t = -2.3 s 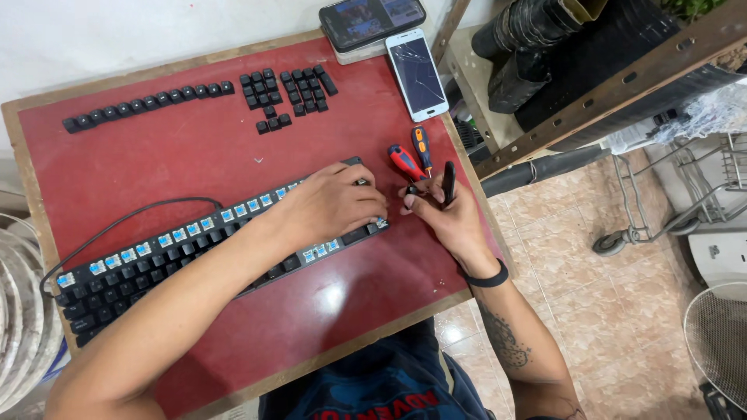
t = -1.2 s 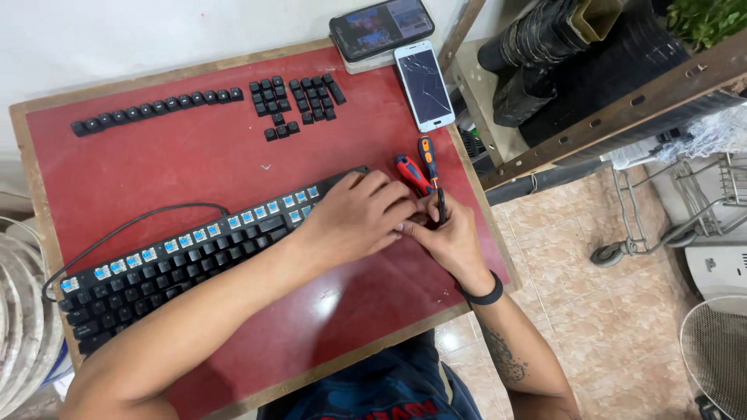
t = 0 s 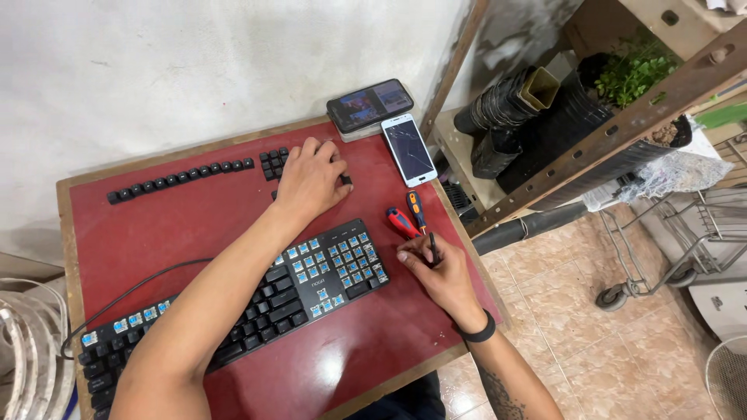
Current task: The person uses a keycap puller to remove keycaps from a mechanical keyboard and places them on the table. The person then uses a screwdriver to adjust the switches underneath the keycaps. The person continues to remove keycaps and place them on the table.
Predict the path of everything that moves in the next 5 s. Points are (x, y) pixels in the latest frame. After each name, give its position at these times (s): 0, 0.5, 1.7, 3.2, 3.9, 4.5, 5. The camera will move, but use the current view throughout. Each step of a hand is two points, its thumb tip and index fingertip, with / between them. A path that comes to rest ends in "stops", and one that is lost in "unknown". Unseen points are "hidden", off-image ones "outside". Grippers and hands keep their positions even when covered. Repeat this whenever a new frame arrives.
black keycap puller: (433, 250) (433, 251) (400, 222) (366, 246) (368, 276) (381, 253) (372, 242)
small square black keycap: (373, 282) (373, 282) (373, 282) (373, 282) (367, 281) (362, 279) (358, 266)
left hand: (346, 190)/(340, 178) (343, 188)/(333, 169) (331, 318)/(327, 290) (317, 314)/(319, 289) (339, 294)/(340, 280) (339, 292)/(339, 281) (350, 277)/(344, 263)
right hand: (398, 255)/(427, 264) (397, 255)/(425, 265) (403, 230)/(392, 252) (353, 267)/(355, 264) (355, 275)/(352, 282) (362, 268)/(358, 273) (351, 258)/(350, 254)

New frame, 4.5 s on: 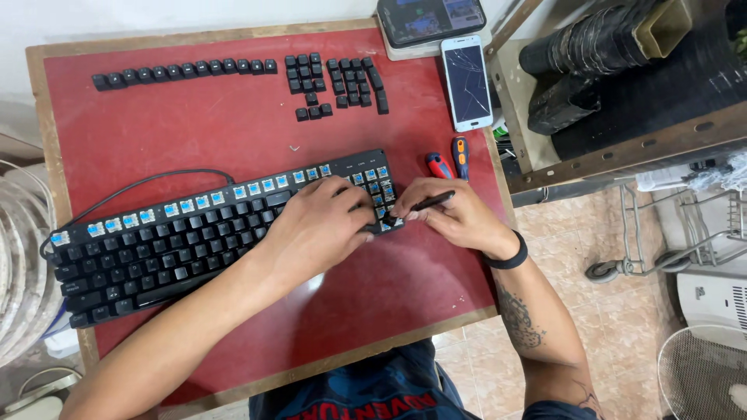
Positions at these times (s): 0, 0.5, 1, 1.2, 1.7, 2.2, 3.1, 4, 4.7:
black keycap puller: (428, 203) (420, 188) (431, 178) (434, 178) (443, 172) (473, 140) (469, 144) (467, 145) (422, 177)
small square black keycap: (386, 222) (386, 209) (393, 191) (395, 189) (399, 184) (388, 156) (372, 113) hidden (369, 111)
left hand: (365, 234)/(365, 222) (382, 221)/(378, 205) (394, 205)/(380, 194) (399, 203)/(385, 193) (401, 196)/(389, 184) (352, 145)/(347, 138) (367, 122)/(369, 108) (371, 118)/(366, 109) (362, 240)/(355, 222)
right hand: (404, 216)/(396, 221) (393, 202)/(391, 198) (401, 189)/(400, 182) (405, 186)/(405, 179) (411, 177)/(412, 173) (446, 151)/(444, 145) (441, 158)/(439, 150) (439, 158)/(439, 153) (405, 194)/(404, 191)

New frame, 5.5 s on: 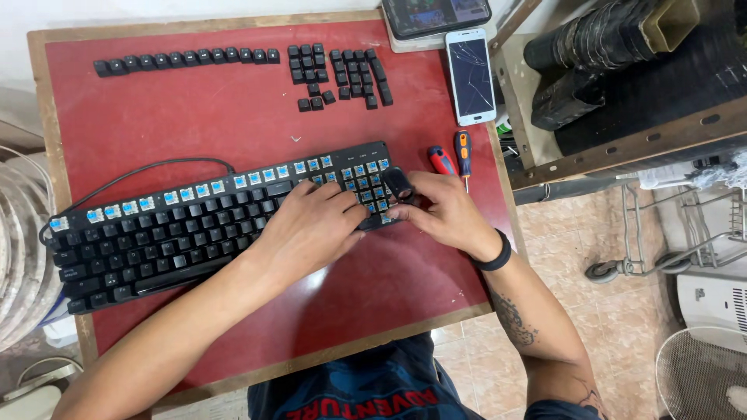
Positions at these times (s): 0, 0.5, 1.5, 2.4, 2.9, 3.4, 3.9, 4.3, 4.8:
black keycap puller: (398, 186) (380, 208) (390, 197) (426, 157) (443, 144) (397, 195) (394, 190) (407, 179) (417, 168)
black mechanical keyboard: (225, 228) (225, 228) (225, 228) (225, 228) (225, 228) (225, 228) (225, 228) (225, 228) (245, 219)
wide black zero keycap: (370, 223) (370, 223) (374, 211) (355, 111) (359, 102) (353, 105) stops
left hand: (360, 235)/(357, 217) (365, 230)/(357, 217) (364, 218)/(363, 207) (346, 112)/(341, 109) (349, 109)/(343, 103) (333, 201)/(330, 193) (306, 214)/(303, 207) (229, 212)/(217, 202) (96, 270)/(48, 232)
right hand: (389, 210)/(402, 201) (383, 228)/(388, 212) (391, 216)/(398, 204) (413, 179)/(421, 162) (424, 165)/(430, 151) (403, 218)/(404, 198) (406, 210)/(406, 201) (403, 207)/(424, 195) (409, 188)/(417, 184)

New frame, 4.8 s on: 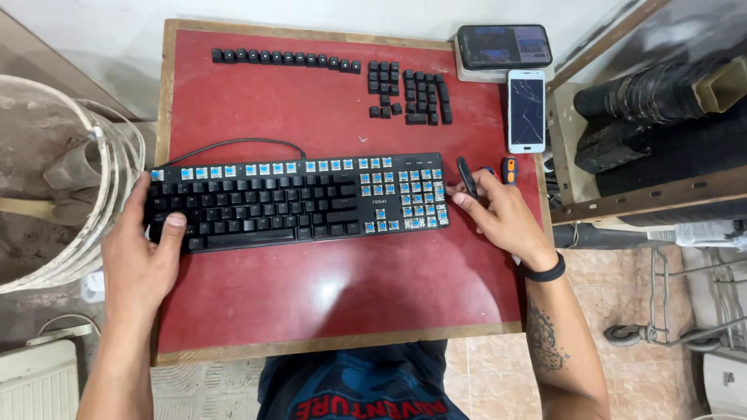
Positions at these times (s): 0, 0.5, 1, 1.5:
black keycap puller: (467, 178) (506, 185) (499, 170) (332, 136)
black mechanical keyboard: (299, 203) (343, 204) (349, 207) (356, 203)
left hand: (180, 216)/(147, 177) (244, 206)/(215, 163) (196, 182)/(203, 168) (196, 176)/(207, 163)
right hand: (457, 195)/(464, 194) (494, 202)/(503, 202) (494, 189)/(513, 187) (347, 161)/(341, 152)

